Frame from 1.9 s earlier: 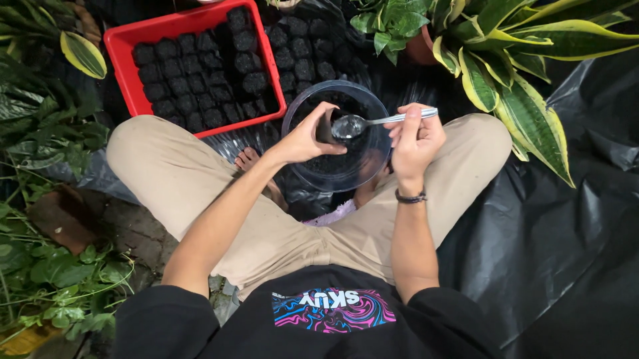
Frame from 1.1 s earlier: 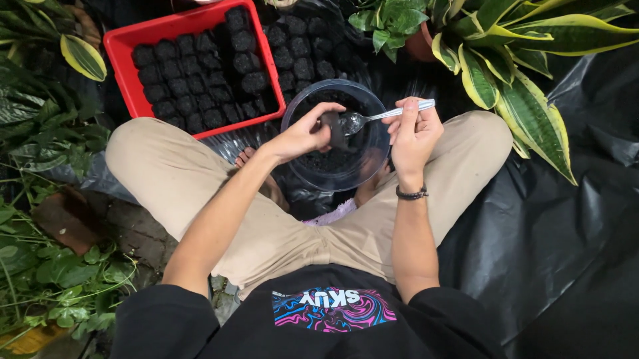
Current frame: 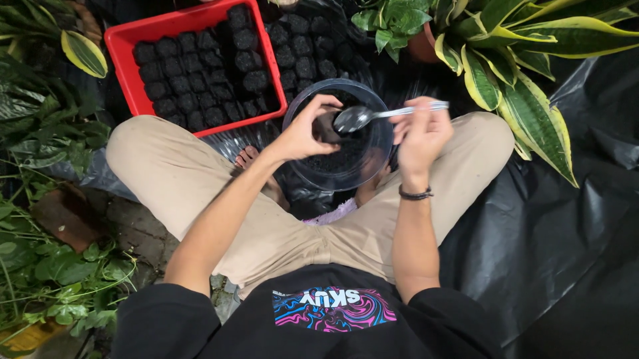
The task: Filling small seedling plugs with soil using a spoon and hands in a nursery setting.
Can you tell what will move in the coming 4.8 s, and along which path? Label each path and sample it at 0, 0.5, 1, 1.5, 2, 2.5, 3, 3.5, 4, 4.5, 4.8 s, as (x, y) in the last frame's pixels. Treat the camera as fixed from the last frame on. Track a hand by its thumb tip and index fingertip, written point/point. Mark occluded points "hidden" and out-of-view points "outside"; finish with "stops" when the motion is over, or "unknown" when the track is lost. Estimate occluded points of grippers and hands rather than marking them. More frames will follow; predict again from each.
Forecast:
metal spoon: (387, 114) (377, 113) hidden hidden hidden hidden (312, 147) (317, 134) (323, 119) hidden hidden
soil-filled black seedling bag: (329, 126) (313, 109) (307, 104) (304, 100) (306, 101) (307, 100) (307, 101) (311, 102) (311, 102) (311, 100) (312, 106)
left hand: (338, 154)/(340, 105) (329, 131)/(319, 85) (326, 126)/(311, 84) (325, 122)/(309, 82) (330, 124)/(315, 81) (320, 123)/(314, 81) (320, 125)/(314, 83) (322, 124)/(314, 80) (329, 124)/(313, 80) (322, 125)/(314, 75) (324, 128)/(321, 79)
right hand: (427, 101)/(410, 104) (390, 103)/(382, 108) (347, 111)/(344, 103) (337, 122)/(334, 118) (342, 136)/(341, 134) (325, 133)/(328, 134) (322, 148)/(324, 146) (320, 127)/(317, 121) (331, 122)/(339, 123) (360, 116)/(363, 120) (345, 131)/(354, 123)

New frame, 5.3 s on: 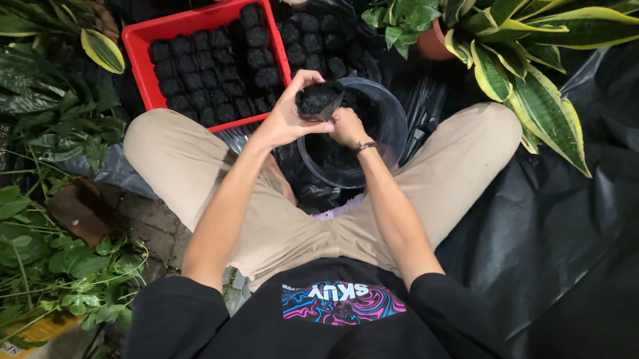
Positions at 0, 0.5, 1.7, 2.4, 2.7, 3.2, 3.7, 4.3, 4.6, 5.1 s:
metal spoon: hidden (353, 109) (366, 112) (378, 107) (383, 106) (386, 106) (385, 108) (378, 108) (378, 105) (376, 103)
soil-filled black seedling bag: (318, 102) (308, 91) (329, 105) (330, 106) (333, 112) (333, 113) (333, 112) (334, 116) (335, 113) (332, 110)
left hand: (331, 130)/(323, 83) (332, 116)/(319, 75) (345, 129)/(334, 86) (344, 135)/(336, 83) (343, 138)/(342, 90) (341, 136)/(342, 85) (345, 140)/(344, 88) (352, 142)/(347, 97) (350, 139)/(348, 97) (346, 130)/(344, 88)
right hand: (327, 127)/(329, 123) (359, 100)/(356, 114) (384, 125)/(371, 117) (404, 106)/(387, 106) (415, 98)/(398, 101) (418, 92)/(402, 97) (417, 93)/(403, 98) (408, 93)/(394, 98) stops

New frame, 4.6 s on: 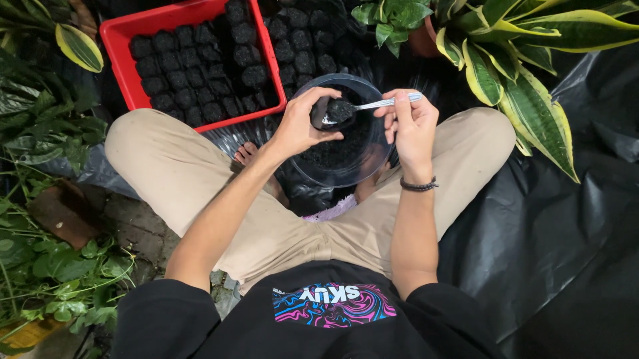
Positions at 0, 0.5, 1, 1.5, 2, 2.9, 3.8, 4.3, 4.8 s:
metal spoon: (371, 105) (370, 102) (368, 102) (370, 104) (405, 94) (353, 121) (357, 117) (349, 114) (347, 113)
soil-filled black seedling bag: (329, 113) (326, 110) (328, 113) (328, 113) (322, 106) (311, 96) (319, 110) (302, 91) (301, 88)
left hand: (344, 138)/(342, 96) (340, 129)/(337, 87) (342, 139)/(339, 93) (338, 135)/(337, 90) (333, 129)/(328, 86) (337, 126)/(321, 69) (331, 131)/(329, 92) (320, 115)/(310, 68) (312, 111)/(303, 67)
right hand: (403, 91)/(387, 96) (400, 90)/(384, 94) (399, 90)/(384, 94) (401, 90)/(385, 96) (447, 90)/(427, 90) (359, 105)/(360, 111) (372, 119)/(360, 117) (353, 105)/(352, 103) (332, 112)/(331, 119)

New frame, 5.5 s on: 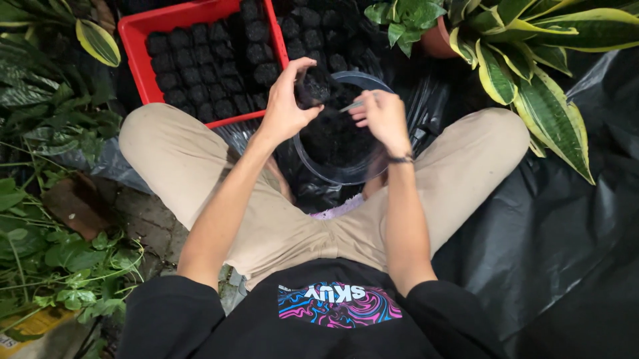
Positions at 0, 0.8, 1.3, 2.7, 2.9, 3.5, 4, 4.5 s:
metal spoon: (352, 107) (376, 101) (391, 105) (375, 106) (377, 105) (377, 104) (377, 102) (386, 105)
soil-filled black seedling bag: (313, 88) (336, 97) (335, 102) (331, 111) (333, 111) (331, 110) (333, 111) (332, 106)
left hand: (316, 108)/(313, 63) (337, 119)/(338, 74) (340, 125)/(340, 81) (345, 132)/(343, 87) (345, 139)/(343, 89) (346, 133)/(345, 92) (345, 140)/(343, 92) (340, 132)/(337, 81)
right hand: (368, 96)/(356, 101) (398, 106)/(384, 107) (423, 112)/(405, 109) (416, 92)/(400, 98) (416, 92)/(401, 97) (418, 91)/(402, 96) (415, 90)/(401, 95) (407, 91)/(399, 96)

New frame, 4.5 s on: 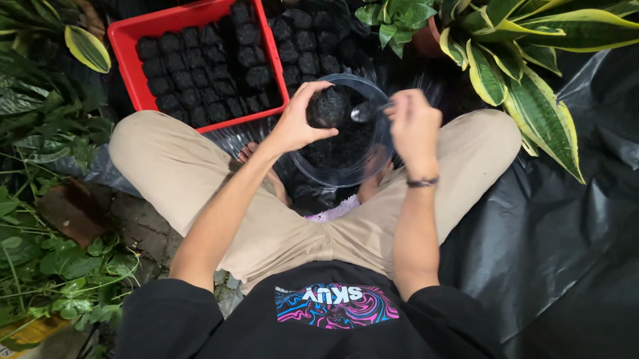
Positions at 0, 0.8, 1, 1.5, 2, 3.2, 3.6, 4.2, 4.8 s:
metal spoon: (380, 108) (346, 122) (369, 116) (381, 102) (376, 111) (379, 115) (407, 107) (374, 121) (368, 126)
soil-filled black seedling bag: (327, 109) (313, 92) (310, 91) (328, 103) (322, 109) (333, 121) (305, 99) (256, 89) (267, 93)
left hand: (336, 135)/(332, 84) (328, 114)/(311, 71) (316, 111)/(309, 65) (336, 123)/(328, 80) (338, 132)/(329, 86) (344, 142)/(343, 103) (322, 122)/(314, 80) (264, 104)/(251, 78) (272, 105)/(265, 81)
right hand: (401, 93)/(394, 99) (354, 113)/(349, 120) (385, 109)/(376, 112) (414, 111)/(399, 104) (415, 110)/(397, 108) (417, 108)/(401, 109) (439, 106)/(428, 104) (386, 114)/(382, 116) (376, 118)/(374, 121)

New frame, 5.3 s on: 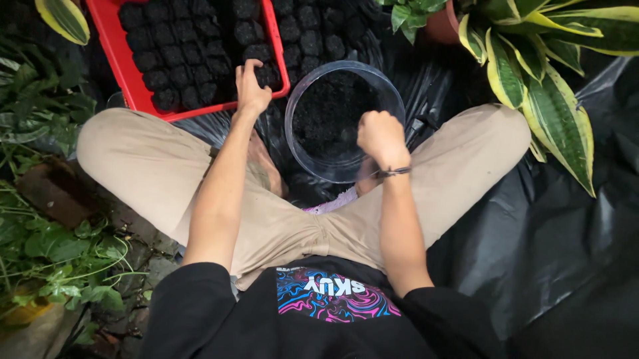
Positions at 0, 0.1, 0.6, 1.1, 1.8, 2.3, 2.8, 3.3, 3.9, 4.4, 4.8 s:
empty black seedling bag: hidden hidden hidden hidden hidden outside (344, 100) (339, 102) (340, 109) (335, 111) (339, 108)
left hand: (264, 88)/(261, 66) (265, 87)/(258, 62) (260, 67)/(262, 77) outside outside outside (331, 119)/(324, 106) (339, 127)/(331, 112) (333, 119)/(325, 106) (332, 118)/(329, 106) (334, 120)/(336, 105)
right hand: (364, 130)/(366, 130) (359, 134)/(364, 134) (345, 152)/(353, 152) (341, 150)/(351, 149) (331, 131)/(345, 129) (336, 120)/(347, 118) (323, 131)/(344, 113) (340, 126)/(345, 121) (354, 119)/(345, 129) (348, 120)/(346, 119) (344, 130)/(345, 110)

